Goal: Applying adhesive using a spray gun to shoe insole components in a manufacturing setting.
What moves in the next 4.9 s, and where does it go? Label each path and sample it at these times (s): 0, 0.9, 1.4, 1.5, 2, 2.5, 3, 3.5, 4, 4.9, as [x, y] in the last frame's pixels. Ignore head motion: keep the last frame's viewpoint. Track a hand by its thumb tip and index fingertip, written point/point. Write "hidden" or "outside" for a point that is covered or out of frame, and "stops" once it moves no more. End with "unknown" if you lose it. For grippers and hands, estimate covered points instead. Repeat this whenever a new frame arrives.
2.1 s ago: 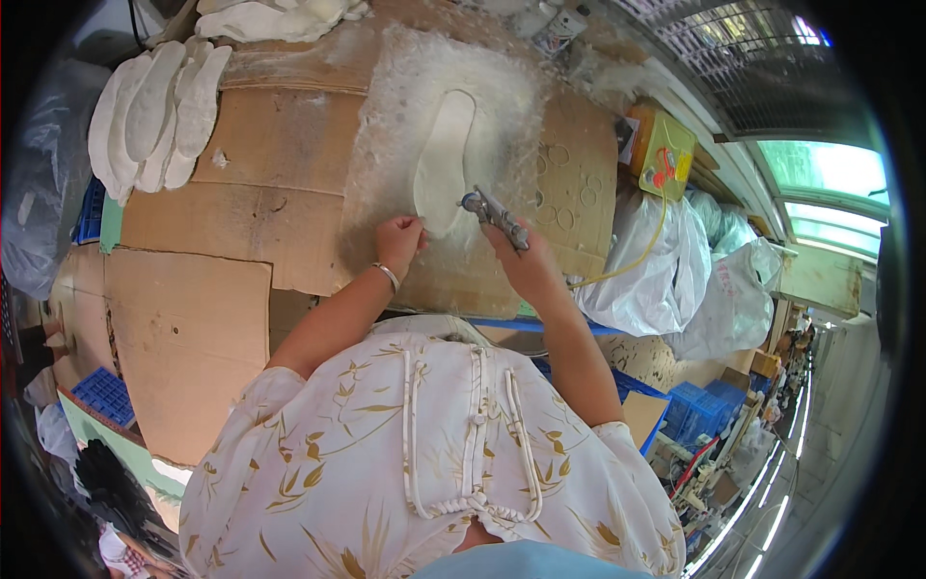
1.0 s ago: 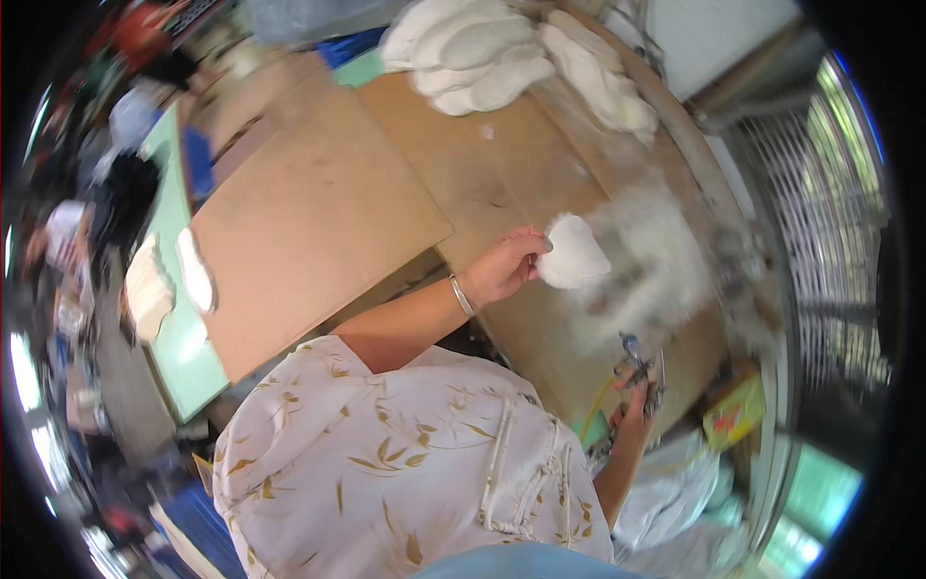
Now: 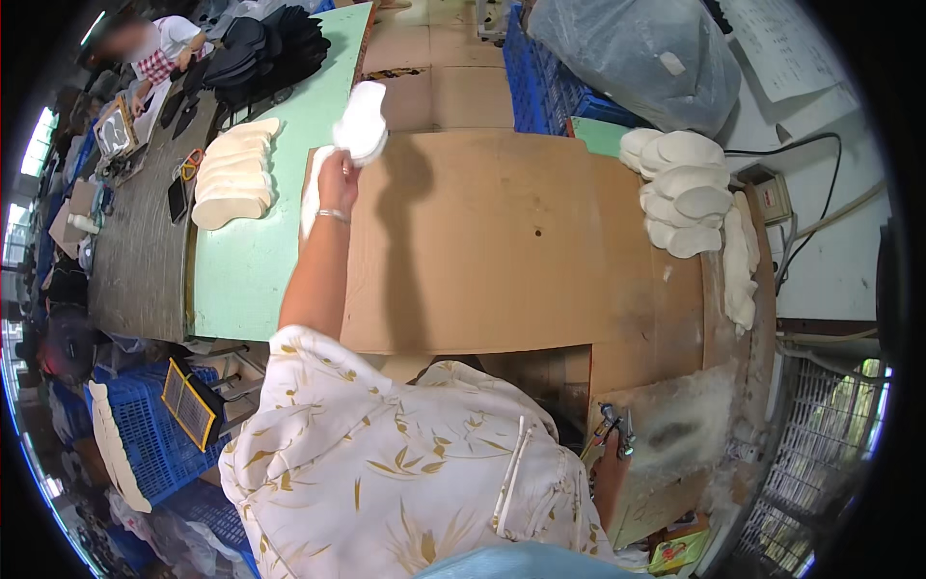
metal spray gun: [616, 428] [620, 434] [646, 447] [649, 451] [646, 465] [644, 471] [625, 504] [649, 466] [681, 467] [678, 439]
white shoe insole: [362, 123] [380, 173] stops
white shoe insole: [690, 179] [690, 179] [690, 179] [690, 179] [697, 179] [757, 328] [681, 399] stops
left hand: [347, 152]/[341, 160] [363, 245]/[361, 246] [628, 237]/[619, 222] [651, 219]/[641, 204] [673, 168]/[665, 163] [768, 315]/[766, 311] [650, 398]/[646, 398] [640, 402]/[634, 401] stops
right hand: [616, 436]/[605, 442] [619, 440]/[610, 442] [640, 453]/[634, 449] [645, 457]/[639, 452] [645, 468]/[637, 464] [640, 469]/[631, 468] [619, 501]/[615, 498] [643, 468]/[640, 469] [677, 464]/[670, 464] [675, 439]/[667, 442]

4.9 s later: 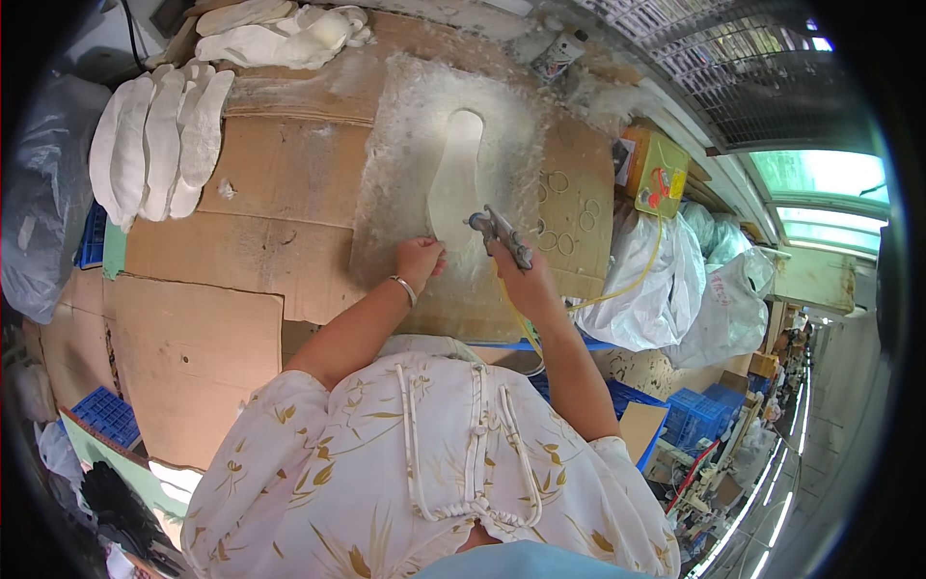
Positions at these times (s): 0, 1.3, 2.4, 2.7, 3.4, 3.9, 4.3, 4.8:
metal spray gun: [502, 236] [528, 144] [509, 256] [498, 249] [534, 144] [570, 246] [491, 267] [399, 313]
white shoe insole: [456, 177] [456, 177] [456, 177] [456, 177] [456, 177] [463, 173] [210, 325] [115, 467]
left hand: [443, 243]/[442, 248] [443, 245]/[443, 250] [441, 242]/[441, 246] [442, 242]/[442, 246] [443, 243]/[443, 248] [442, 202]/[445, 202] [207, 355]/[205, 349] [124, 472]/[121, 470]
right hand: [495, 248]/[498, 255] [518, 154]/[519, 179] [505, 268]/[510, 283] [494, 262]/[500, 272] [524, 151]/[524, 180] [574, 256]/[562, 253] [506, 275]/[496, 278] [407, 317]/[411, 322]

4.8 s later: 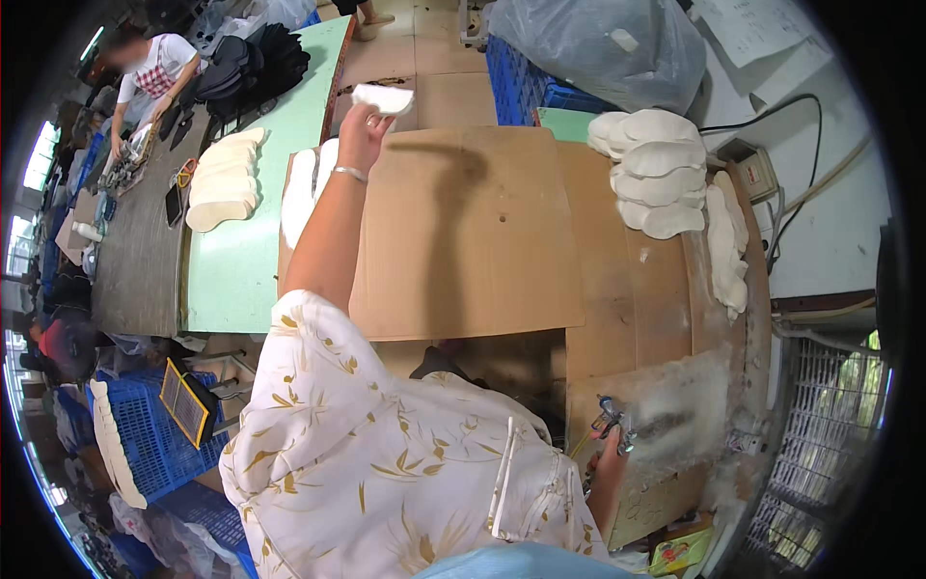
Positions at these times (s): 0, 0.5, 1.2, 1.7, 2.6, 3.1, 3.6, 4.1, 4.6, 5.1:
metal spray gun: [615, 423] [603, 409] [671, 531] [651, 498] [612, 529] [615, 546] [639, 494] [643, 478] [671, 467] [707, 448]
white shoe insole: [382, 100] [362, 176] [383, 176] stops
white shoe insole: [661, 127] [661, 127] [661, 127] [653, 148] [738, 396] [671, 420] stops
left hand: [374, 111]/[374, 107] [363, 221]/[363, 223] [534, 241]/[527, 230] [620, 158]/[609, 153] [730, 398]/[729, 393] [622, 426]/[618, 424] [620, 427]/[613, 427] stops
right hand: [618, 430]/[607, 432] [604, 414]/[595, 419] [657, 533]/[657, 536] [645, 502]/[645, 497] [603, 528]/[604, 525] [604, 545]/[604, 539] [633, 498]/[629, 496] [638, 480]/[630, 484] [665, 467]/[657, 472] [700, 449]/[687, 457]

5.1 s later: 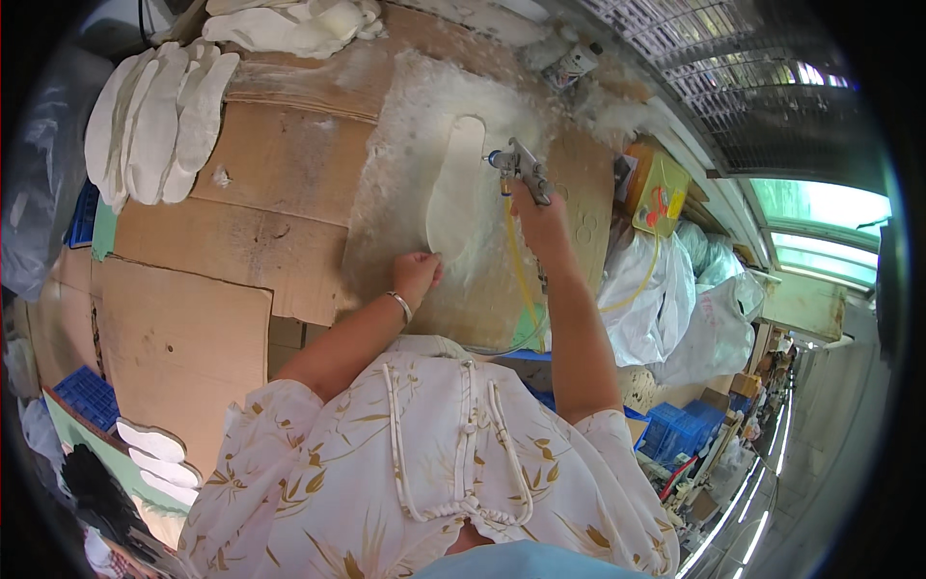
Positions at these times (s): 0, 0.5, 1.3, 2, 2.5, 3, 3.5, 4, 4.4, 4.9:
metal spray gun: [522, 169] [541, 163] [529, 249] [507, 276] [529, 191] [574, 232] [477, 289] [343, 345] [335, 346] [387, 340]
white shoe insole: [454, 187] [454, 187] [454, 187] [454, 187] [454, 187] [468, 188] [139, 302] [72, 417] [132, 410] [151, 408]
left hand: [440, 255]/[440, 264] [440, 255]/[439, 264] [438, 251]/[438, 259] [438, 251]/[437, 257] [439, 253]/[439, 261] [450, 224]/[453, 230] [131, 367]/[132, 341] [75, 425]/[76, 423] [160, 416]/[158, 413] [180, 417]/[179, 412]
right hand: [514, 185]/[516, 205] [530, 172]/[532, 198] [518, 261]/[522, 269] [499, 289]/[505, 291] [517, 203]/[519, 219] [570, 243]/[562, 233] [495, 273]/[490, 272] [383, 315]/[388, 323] [378, 313]/[385, 322] [421, 318]/[421, 319]

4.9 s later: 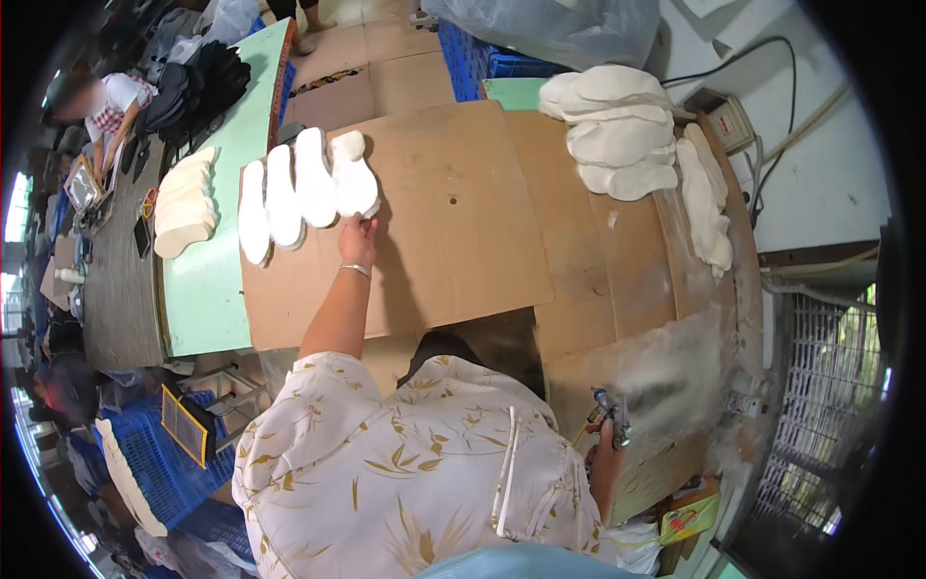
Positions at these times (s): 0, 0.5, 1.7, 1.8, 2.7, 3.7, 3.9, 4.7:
metal spray gun: [609, 414] [612, 420] [539, 293] [541, 283] [547, 264] [547, 264] [547, 264] [563, 294]
left hand: [356, 214]/[359, 212] [346, 185]/[337, 167] [340, 149]/[341, 146] [338, 147]/[339, 145] [337, 152]/[337, 149] [320, 146]/[320, 137] [320, 204]/[313, 187] [528, 190]/[532, 176]
right hand: [610, 424]/[601, 424] [607, 431]/[601, 428] [546, 314]/[546, 330] [548, 299]/[547, 315] [386, 219]/[385, 229] [385, 223]/[380, 229] [395, 231]/[393, 237] [570, 332]/[588, 323]

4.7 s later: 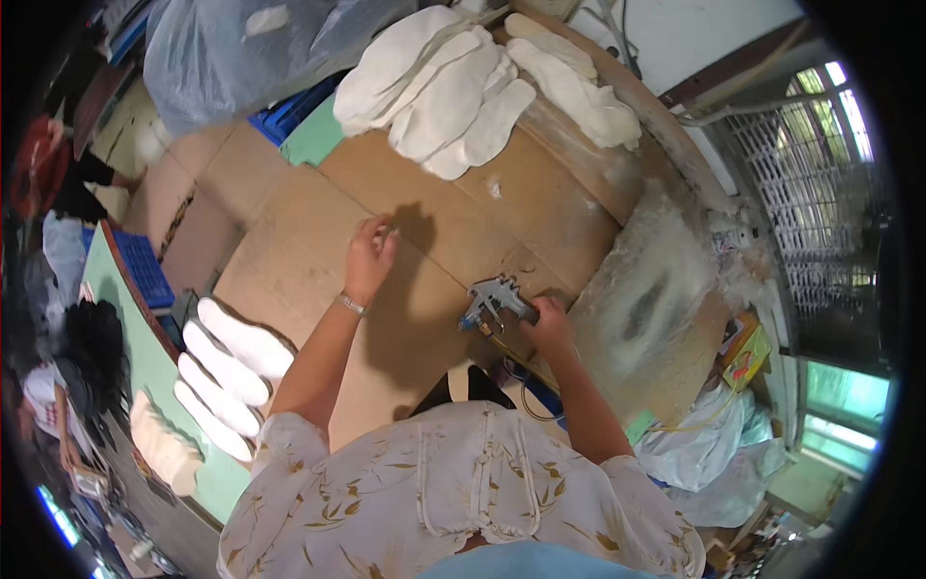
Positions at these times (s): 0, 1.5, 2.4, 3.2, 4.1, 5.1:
metal spray gun: [496, 301] [699, 490] [720, 366] [716, 378] [704, 389] [690, 406]
white shoe insole: [441, 104] [675, 291] [655, 316] stops
left hand: [390, 236]/[385, 218] [654, 307]/[653, 306] [614, 346]/[609, 351] [610, 348]/[606, 350] stops
right hand: [528, 321]/[538, 299] [676, 495]/[676, 486] [702, 368]/[691, 371] [693, 378]/[686, 378] [682, 390]/[676, 388] [666, 411]/[660, 412]

